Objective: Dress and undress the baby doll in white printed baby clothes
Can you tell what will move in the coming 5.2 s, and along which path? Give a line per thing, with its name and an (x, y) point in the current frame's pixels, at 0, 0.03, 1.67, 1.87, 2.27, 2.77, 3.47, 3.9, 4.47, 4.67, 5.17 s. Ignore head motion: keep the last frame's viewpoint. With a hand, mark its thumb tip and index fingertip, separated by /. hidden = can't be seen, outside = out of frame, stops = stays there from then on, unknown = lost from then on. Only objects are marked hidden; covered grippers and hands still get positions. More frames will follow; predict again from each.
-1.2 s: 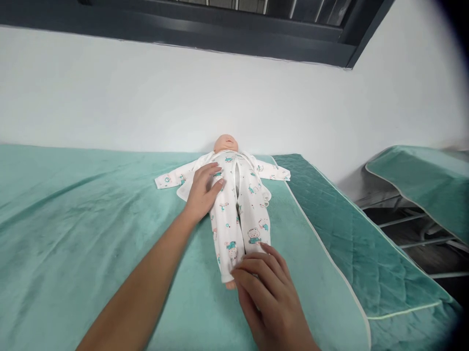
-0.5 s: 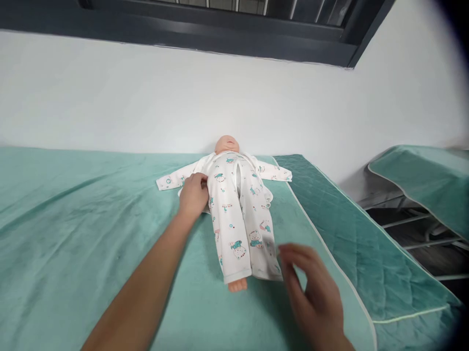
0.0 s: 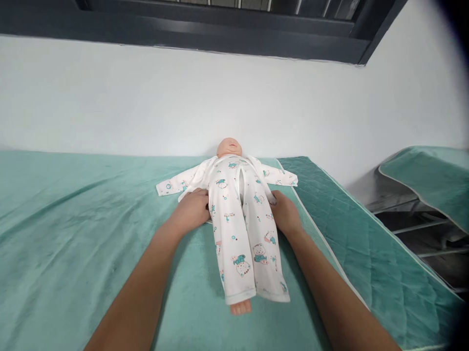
white printed baby shirt: (231, 176) (231, 176) (232, 179) (233, 180) (234, 181) (234, 181) (237, 184) (238, 185) (233, 187) stops
right hand: (267, 199)/(268, 201) (269, 198)/(270, 200) (258, 224)/(253, 218) (258, 233)/(255, 227) (273, 216)/(276, 225) (277, 197)/(269, 198) (274, 201)/(279, 205) (278, 209)/(282, 203) (267, 201)/(262, 186) (258, 185)/(252, 172) (241, 158)/(244, 163)

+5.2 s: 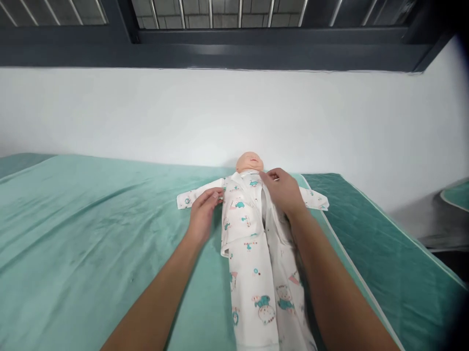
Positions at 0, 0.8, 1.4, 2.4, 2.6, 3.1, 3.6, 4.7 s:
left hand: (219, 193)/(223, 191) (253, 171)/(254, 175) (251, 166)/(252, 169) (255, 171)/(256, 172) stops
right hand: (265, 174)/(267, 178) (269, 178)/(263, 177) (256, 184)/(254, 179) (262, 181)/(256, 185) (262, 179)/(258, 172) (262, 180)/(255, 181) (263, 180)/(258, 174) (259, 184)/(251, 181)

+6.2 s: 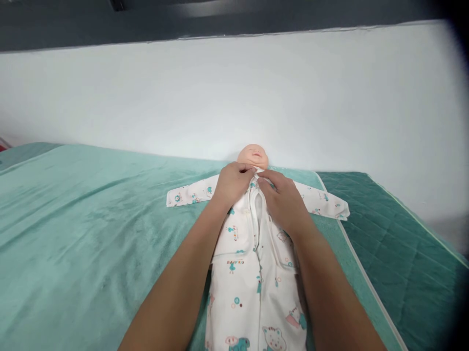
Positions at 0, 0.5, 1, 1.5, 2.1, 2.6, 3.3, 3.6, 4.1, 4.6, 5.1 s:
left hand: (256, 170)/(259, 178) (255, 170)/(260, 170) (248, 172)/(258, 170) (246, 193)/(256, 188) (261, 188)/(258, 191) (265, 192)/(265, 191) (266, 190)/(261, 184) (264, 194)/(261, 185) (261, 194)/(258, 186) (258, 195)/(255, 188) (257, 196)/(255, 188)
right hand: (262, 181)/(253, 177) (262, 187)/(250, 182) (277, 173)/(269, 175) (266, 202)/(267, 198) (272, 197)/(267, 198) (273, 194)/(265, 191) (256, 205)/(259, 195) (254, 207)/(261, 194) (253, 209)/(261, 196) (255, 207)/(260, 202) (264, 203)/(264, 201)

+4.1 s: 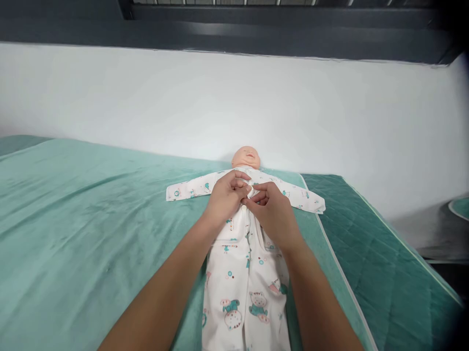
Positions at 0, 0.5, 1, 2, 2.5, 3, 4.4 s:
right hand: (246, 200)/(253, 190) (248, 199)/(252, 195) (255, 195)/(255, 194) (259, 196)/(253, 200) (255, 198)/(251, 204) (256, 195)/(253, 199) (259, 194)/(252, 187)

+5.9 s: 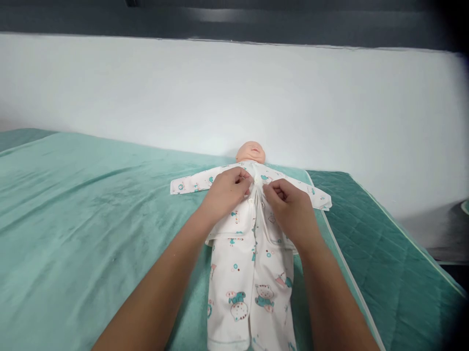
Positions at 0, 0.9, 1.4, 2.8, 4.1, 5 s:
left hand: (251, 183)/(252, 187) (258, 194)/(256, 198) (256, 198)/(255, 202) (254, 203)/(258, 198) (254, 201)/(250, 212) (246, 192)/(247, 175)
right hand: (265, 190)/(267, 198) (264, 194)/(264, 204) (259, 194)/(260, 209) (264, 188)/(263, 202) (262, 194)/(263, 196) (243, 209)/(246, 180)

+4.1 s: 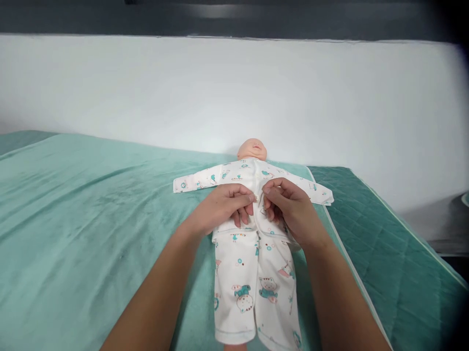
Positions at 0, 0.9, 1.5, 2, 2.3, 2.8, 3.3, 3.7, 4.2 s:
left hand: (257, 196)/(253, 207) (248, 187)/(249, 172) (234, 177)/(235, 170) (187, 195)/(188, 179) (177, 191)/(179, 176) (168, 184)/(171, 168) (172, 187)/(179, 177) stops
right hand: (265, 189)/(266, 192) (247, 204)/(249, 176) (246, 237)/(249, 181) (286, 197)/(288, 180) (312, 205)/(324, 192) (319, 204)/(327, 193) (304, 218)/(310, 192) (275, 262)/(287, 217) outside/(307, 344)

